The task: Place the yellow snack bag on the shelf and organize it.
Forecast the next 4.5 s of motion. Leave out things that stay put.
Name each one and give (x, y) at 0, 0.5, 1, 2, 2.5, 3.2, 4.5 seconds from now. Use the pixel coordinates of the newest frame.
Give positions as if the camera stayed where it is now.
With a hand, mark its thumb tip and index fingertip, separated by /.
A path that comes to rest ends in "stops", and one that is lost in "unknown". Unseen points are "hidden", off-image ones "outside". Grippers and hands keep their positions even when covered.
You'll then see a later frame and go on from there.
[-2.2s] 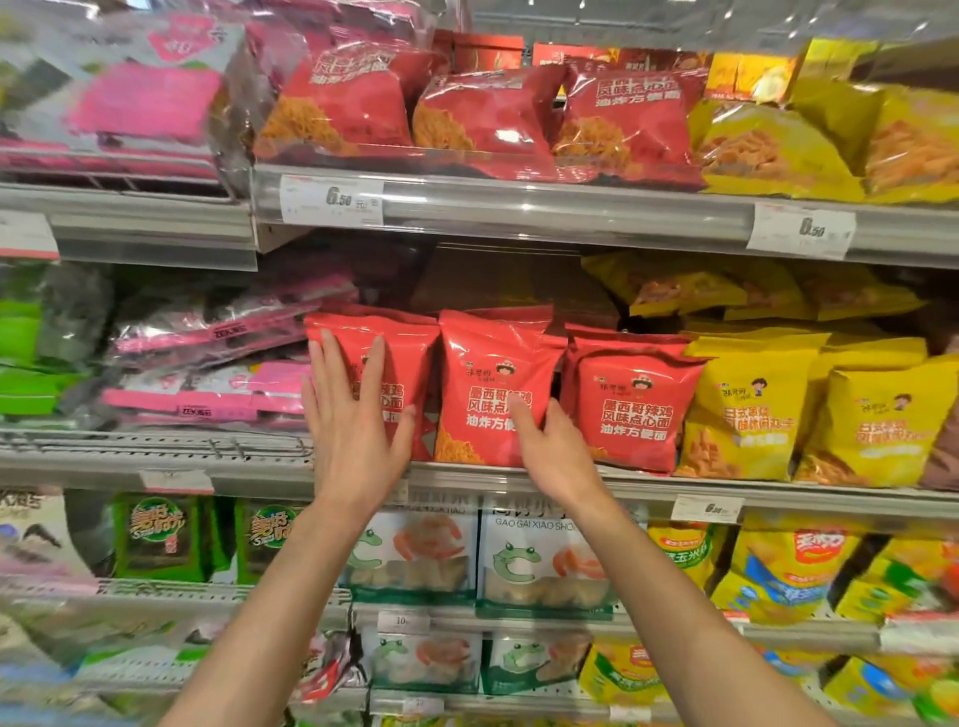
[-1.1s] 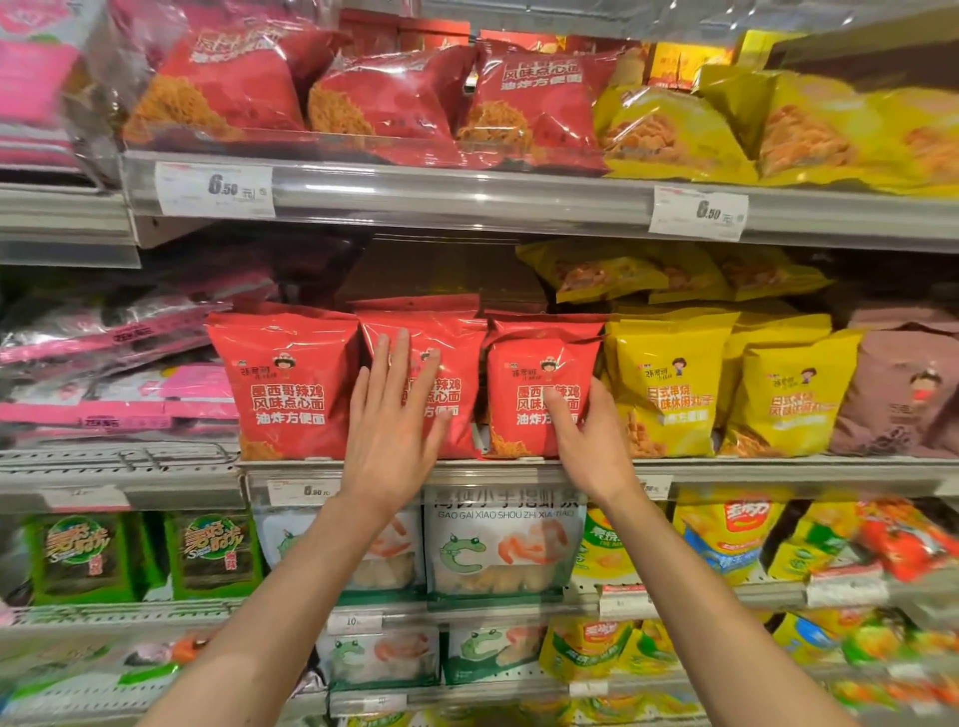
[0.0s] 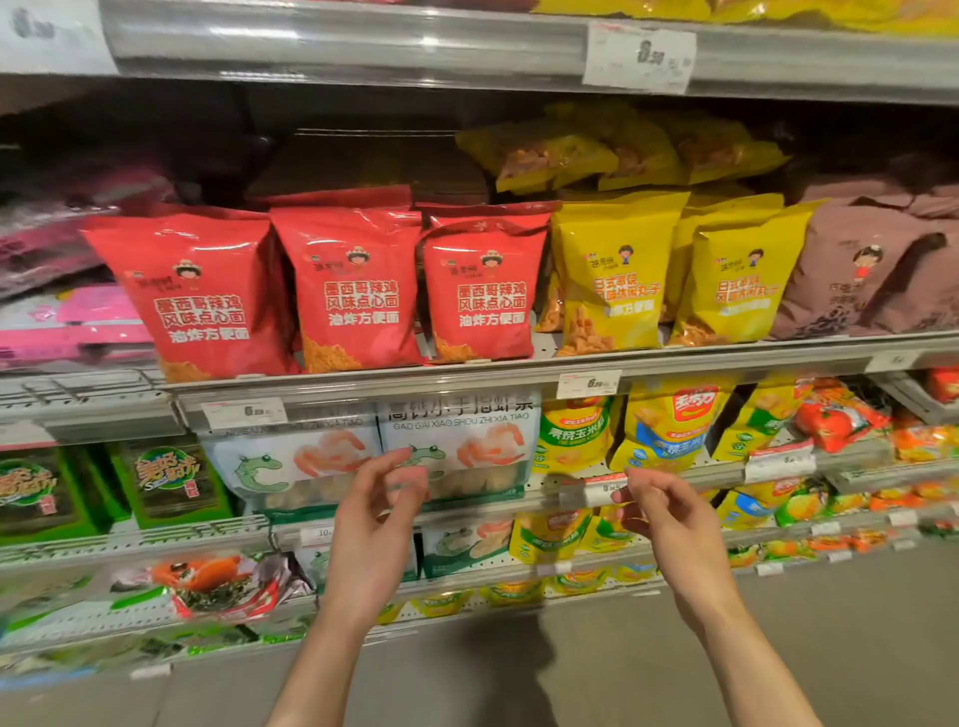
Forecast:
yellow corn snack bag with green band: (761, 420) (761, 420) (761, 420) (761, 420) (760, 416) (749, 417) (759, 469)
left hand: (418, 475)/(412, 454) (635, 478)/(627, 464) (733, 449)/(720, 435) (788, 426)/(786, 412) (795, 386)/(767, 392) (802, 415)/(779, 430) (811, 476)/(778, 460)
right hand: (634, 483)/(622, 479) (795, 471)/(782, 469) (882, 474)/(870, 476) (904, 414)/(901, 414) (876, 422)/(876, 422) (837, 399)/(834, 376) (842, 465)/(838, 448)

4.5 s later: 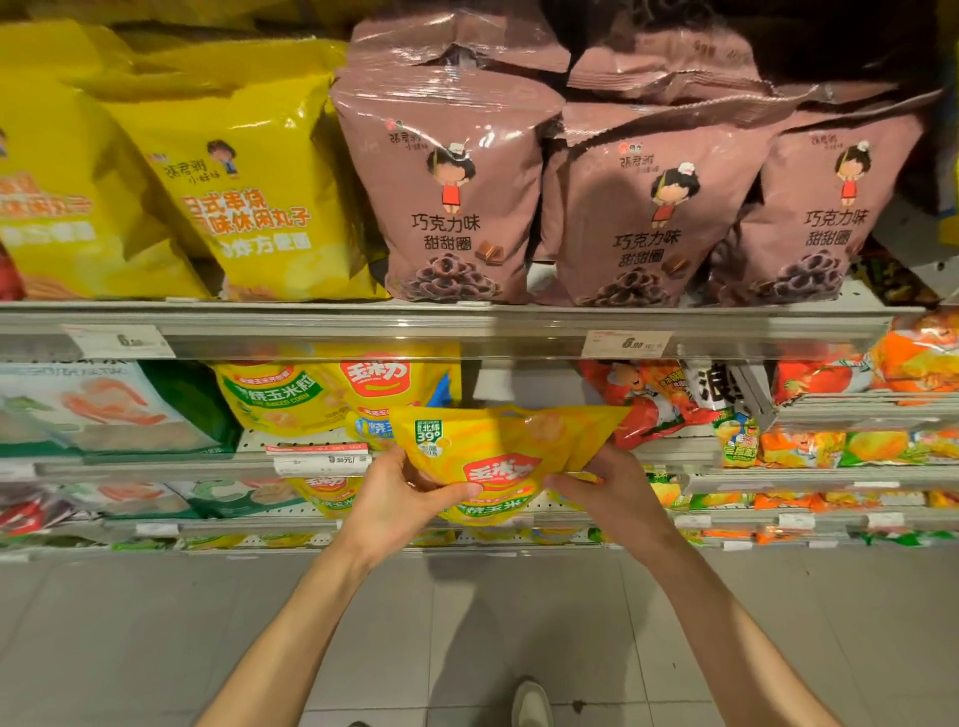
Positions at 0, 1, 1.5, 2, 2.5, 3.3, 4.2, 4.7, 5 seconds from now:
yellow corn snack bag with green band: (502, 462) (336, 427) (373, 414) (419, 409) (420, 403) (411, 396) (396, 398) stops
yellow corn snack bag with blue band: (390, 390) (447, 391) (494, 394) (558, 395) stops
left hand: (476, 490)/(450, 464) (308, 448)/(293, 424) (345, 430)/(328, 411) (397, 421)/(377, 404) (398, 419)/(380, 399) (375, 407)/(335, 409) (369, 394)/(352, 407) (367, 395)/(343, 389) (362, 385)/(352, 405)
right hand: (546, 480)/(543, 456) (455, 412)/(447, 396) (534, 400)/(523, 402) (613, 401)/(600, 399) (628, 404)/(620, 395) (433, 414)/(445, 395) (415, 391)/(425, 383) (412, 398)/(419, 404) (412, 390)/(422, 399)

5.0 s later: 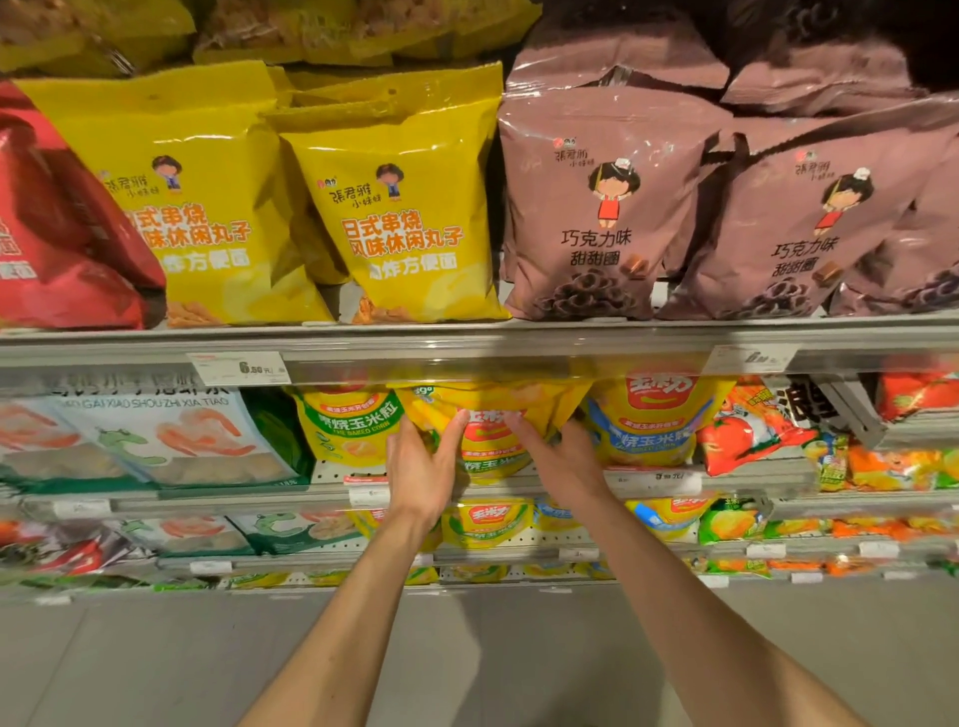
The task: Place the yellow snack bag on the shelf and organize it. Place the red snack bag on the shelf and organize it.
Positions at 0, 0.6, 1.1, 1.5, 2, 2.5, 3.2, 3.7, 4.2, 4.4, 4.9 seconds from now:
left hand: (460, 409)/(444, 430) (475, 412)/(425, 399) (464, 415)/(439, 402) (397, 466)/(391, 449) (432, 487)/(430, 464) (683, 477)/(689, 460) (729, 440)/(736, 426) (758, 445)/(761, 438) (733, 458)/(742, 439) (725, 457)/(722, 436) (728, 439)/(740, 433)
right hand: (510, 414)/(514, 423) (510, 416)/(528, 414) (521, 419)/(529, 417) (581, 463)/(574, 462) (712, 524)/(698, 523) (946, 505)/(930, 505) outside (941, 430)/(934, 426) (800, 422)/(787, 403) (787, 418)/(783, 407) (795, 427)/(795, 427)

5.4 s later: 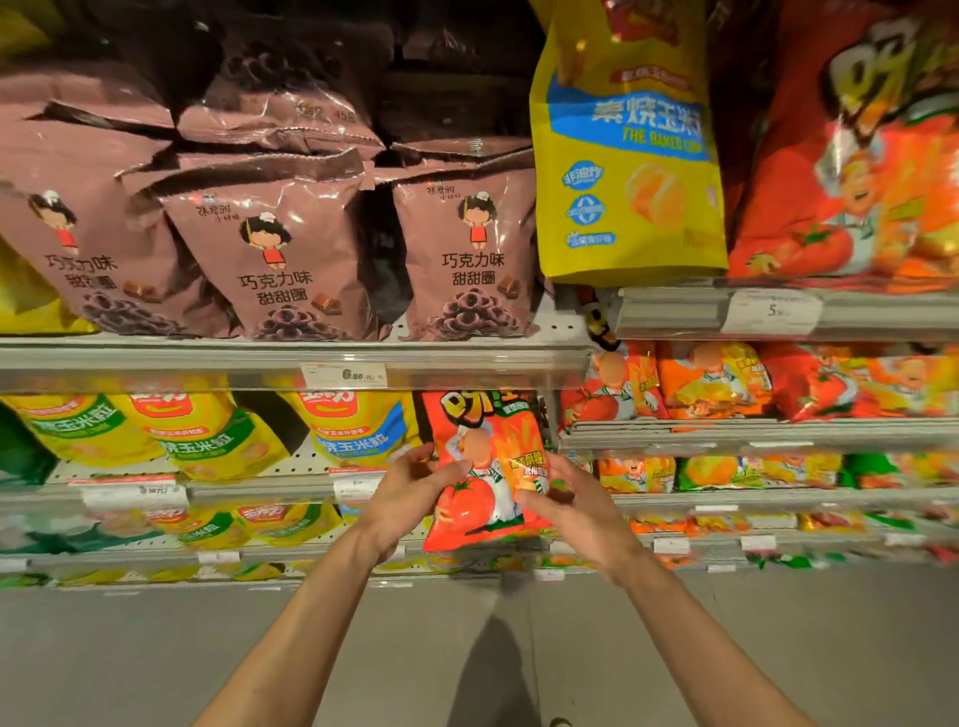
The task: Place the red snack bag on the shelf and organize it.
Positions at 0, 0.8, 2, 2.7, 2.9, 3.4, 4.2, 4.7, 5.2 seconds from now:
red tomato potato snack bag: (485, 469) (585, 463) (791, 254) (789, 249) (791, 249) (745, 218) (633, 163) (651, 168) (658, 171)
yellow corn snack bag with blue band: (629, 138) (629, 138) (616, 160) (587, 154) (584, 172) (496, 196) (451, 184) (461, 185) (477, 181)
left hand: (468, 463)/(448, 448) (598, 552)/(538, 459) (657, 161)/(562, 136) (590, 132)/(547, 104) (563, 150)/(537, 117) (460, 211)/(424, 154) (411, 205)/(374, 162) (428, 201)/(392, 159) (439, 204)/(414, 161)
right hand: (516, 496)/(522, 461) (630, 508)/(627, 489) (943, 220)/(848, 223) (912, 222)/(836, 237) (912, 217)/(836, 234) (883, 167)/(818, 186) (706, 99)/(707, 138) (696, 151)/(771, 109) (654, 188)/(719, 134)

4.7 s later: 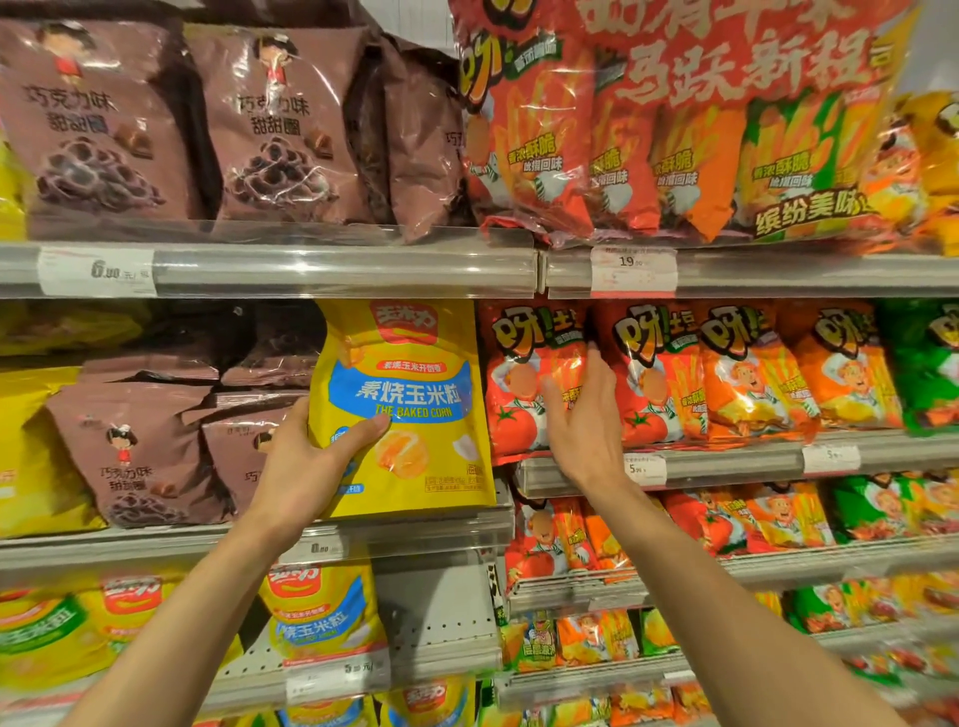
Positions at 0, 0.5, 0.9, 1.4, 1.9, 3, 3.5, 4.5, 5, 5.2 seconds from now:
yellow corn snack bag with blue band: (319, 609) (319, 609) (319, 609) (319, 609) (319, 609) (303, 602) (296, 605) (280, 615) stops
yellow corn snack bag with blue band: (403, 405) (412, 404) (416, 431) (426, 532) (444, 607) (445, 625) (445, 639) (435, 621) (411, 606) (418, 605)
left hand: (380, 420)/(360, 393) (386, 422)/(373, 396) (385, 469)/(372, 434) (395, 597)/(371, 551) (401, 660)/(385, 614) (311, 599)/(240, 575) (292, 603)/(222, 584) (340, 644)/(320, 634) (400, 622)/(365, 606) (407, 616)/(371, 602)
right hand: (547, 375)/(590, 348) (529, 396)/(567, 361) (504, 454)/(518, 444) (450, 596)/(456, 550) (463, 647)/(465, 610) (457, 659)/(467, 628) (458, 669)/(468, 638) (448, 639)/(453, 608) (433, 619)/(447, 595) (442, 636)/(457, 603)

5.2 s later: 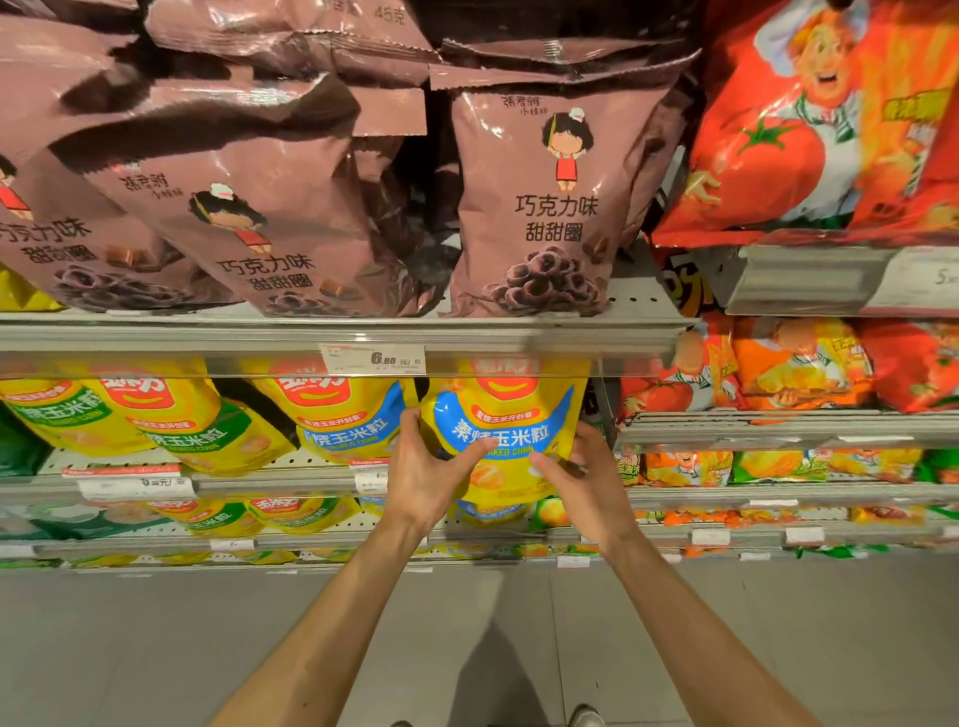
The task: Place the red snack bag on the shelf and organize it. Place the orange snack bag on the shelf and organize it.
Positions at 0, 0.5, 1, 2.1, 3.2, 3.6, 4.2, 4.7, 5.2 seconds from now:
yellow corn snack bag with blue band: (505, 427) (506, 414) (510, 407) (502, 406) (486, 414) stops
left hand: (496, 441)/(445, 416) (499, 422)/(452, 395) (501, 408)/(461, 393) (466, 432)/(440, 402) (800, 436)/(808, 416) outside outside outside outside
right hand: (531, 460)/(548, 427) (540, 428)/(556, 393) (541, 418)/(560, 390) (545, 431)/(551, 408) outside outside outside outside outside

